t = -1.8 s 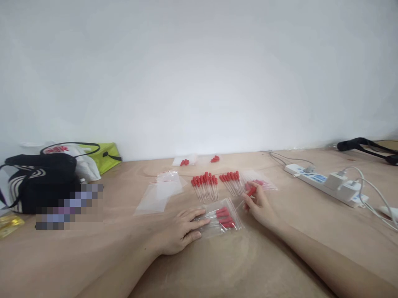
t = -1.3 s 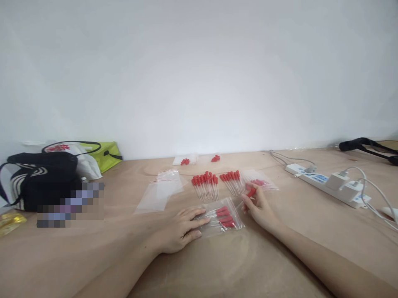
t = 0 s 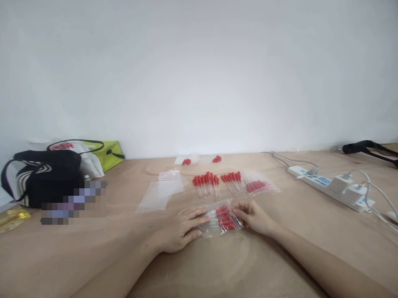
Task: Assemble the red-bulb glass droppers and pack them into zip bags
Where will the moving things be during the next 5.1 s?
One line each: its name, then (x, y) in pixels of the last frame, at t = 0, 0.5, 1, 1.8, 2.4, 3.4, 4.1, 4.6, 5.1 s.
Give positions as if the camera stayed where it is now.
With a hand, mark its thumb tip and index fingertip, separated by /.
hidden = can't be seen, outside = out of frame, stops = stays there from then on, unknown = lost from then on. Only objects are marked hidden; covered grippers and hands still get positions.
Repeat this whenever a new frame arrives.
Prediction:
clear zip bag: (220, 219) (222, 220) (231, 200) (259, 182) stops
clear zip bag: (154, 196) (154, 196) (156, 196) (167, 197) (215, 220) (218, 221) stops
red-bulb glass dropper: hidden hidden hidden hidden (240, 180) (249, 198) (230, 209) (220, 218) (218, 218)
left hand: (200, 233)/(211, 220) (202, 237)/(214, 220) (165, 194)/(159, 189) (171, 195)/(175, 188) (206, 248)/(215, 229) (201, 235)/(211, 222) stops
right hand: (231, 209)/(231, 214) (227, 211)/(237, 216) (245, 190)/(241, 192) (268, 181)/(276, 176) (239, 172)/(240, 174) (254, 187)/(255, 189) (238, 210)/(238, 208) (229, 214)/(223, 215) (240, 192)/(237, 191)

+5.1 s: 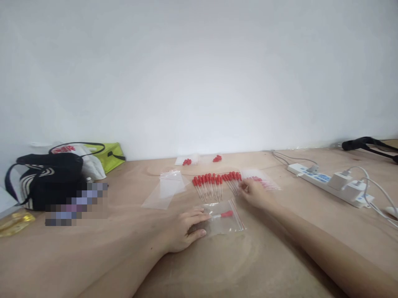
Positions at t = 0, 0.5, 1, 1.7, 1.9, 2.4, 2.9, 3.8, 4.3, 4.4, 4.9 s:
red-bulb glass dropper: hidden (237, 180) (247, 192) (246, 194) (248, 198) (226, 209) (220, 213) hidden hidden hidden hidden
red-bulb glass dropper: hidden hidden hidden hidden hidden hidden hidden hidden (252, 190) (253, 193) (232, 204)
left hand: (204, 232)/(213, 218) (201, 225)/(213, 220) (202, 226)/(212, 216) (203, 234)/(209, 214) (203, 234)/(209, 213) (204, 233)/(210, 213) (205, 233)/(211, 214) (205, 234)/(214, 220) (205, 234)/(214, 220) (205, 233)/(213, 219) (204, 233)/(210, 211)
right hand: (241, 190)/(238, 190) (233, 180)/(233, 177) (245, 188)/(250, 177) (245, 191)/(252, 190) (248, 194)/(254, 196) (232, 206)/(232, 205) (227, 206)/(232, 208) unknown

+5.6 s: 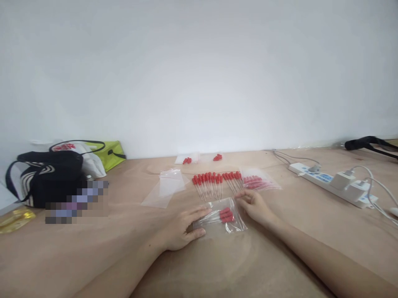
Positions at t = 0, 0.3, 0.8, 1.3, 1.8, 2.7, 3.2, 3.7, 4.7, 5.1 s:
red-bulb glass dropper: hidden (236, 181) (233, 176) (246, 191) (245, 192) (226, 213) (218, 213) (218, 213) hidden hidden
red-bulb glass dropper: hidden hidden hidden hidden hidden hidden hidden (230, 181) (241, 197) (226, 208)
left hand: (203, 232)/(211, 212) (203, 232)/(212, 219) (203, 233)/(212, 220) (202, 232)/(206, 220) (203, 231)/(204, 224) (204, 232)/(209, 211) (203, 233)/(212, 220) (203, 234)/(211, 221) (203, 234)/(211, 220) (203, 233)/(211, 213)
right hand: (237, 199)/(234, 200) (236, 182)/(234, 181) (231, 179)/(231, 174) (247, 189)/(253, 180) (245, 189)/(253, 185) (230, 210)/(229, 213) (236, 202)/(235, 207) (227, 181)/(228, 180) (237, 196)/(246, 191) (230, 207)/(233, 206)

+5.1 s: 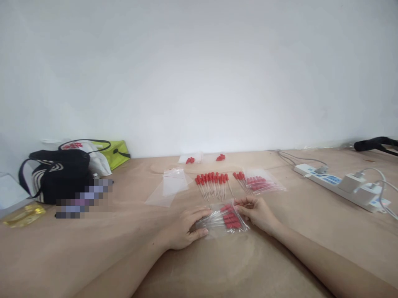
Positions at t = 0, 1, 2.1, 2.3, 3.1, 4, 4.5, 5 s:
clear zip bag: (224, 219) (224, 226) (149, 189) (153, 193) (150, 192) stops
clear zip bag: (161, 194) (161, 194) (161, 194) (161, 194) (189, 187) (209, 213) (213, 214) (214, 213)
red-bulb glass dropper: hidden (228, 183) (228, 183) (228, 183) (228, 183) (239, 178) (247, 195) (230, 205)
left hand: (207, 233)/(214, 213) (203, 230)/(211, 213) (156, 182)/(155, 171) (163, 186)/(163, 183) (186, 192)/(190, 193) (209, 235)/(214, 212) (205, 227)/(211, 210) (205, 227)/(212, 209)
right hand: (233, 208)/(236, 207) (232, 207)/(238, 213) (228, 209)/(231, 207) (228, 209)/(230, 207) (232, 201)/(235, 203) (236, 181)/(241, 167) (245, 191)/(252, 185) (235, 208)/(240, 204)

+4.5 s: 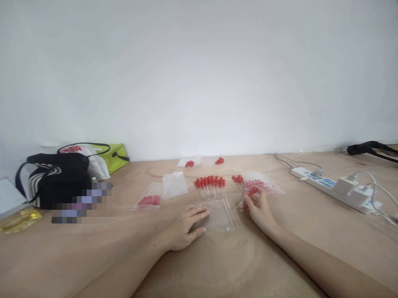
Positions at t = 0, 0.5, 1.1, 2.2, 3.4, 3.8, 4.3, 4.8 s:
red-bulb glass dropper: (246, 198) (230, 208) (221, 217) (219, 222) stops
red-bulb glass dropper: hidden hidden hidden (227, 185) (228, 212) (228, 215) (218, 217) (218, 217)
left hand: (205, 230)/(211, 213) (206, 230)/(212, 212) (206, 231)/(214, 213) (206, 233)/(214, 221) (207, 231)/(215, 213) (208, 231)/(214, 212) (207, 232)/(217, 218) (207, 234)/(217, 221)
right hand: (244, 194)/(251, 188) (236, 211)/(240, 207) (226, 219)/(224, 220) (225, 185)/(225, 184) (231, 213)/(236, 212) (233, 216)/(238, 212) (237, 199)/(237, 200) (226, 187)/(226, 181)

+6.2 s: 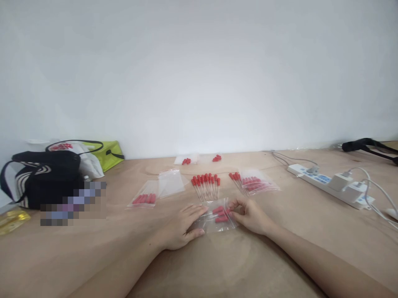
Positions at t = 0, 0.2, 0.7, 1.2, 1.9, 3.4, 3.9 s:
red-bulb glass dropper: (219, 187) (219, 187) (219, 187) (230, 189) (251, 192) (227, 209) (218, 213)
left hand: (203, 232)/(209, 210) (203, 233)/(211, 213) (202, 233)/(211, 221) (203, 234)/(203, 224) (203, 233)/(211, 213) (203, 232)/(207, 206) (203, 232)/(207, 205)
right hand: (232, 214)/(229, 212) (229, 213)/(228, 217) (223, 188)/(223, 184) unknown

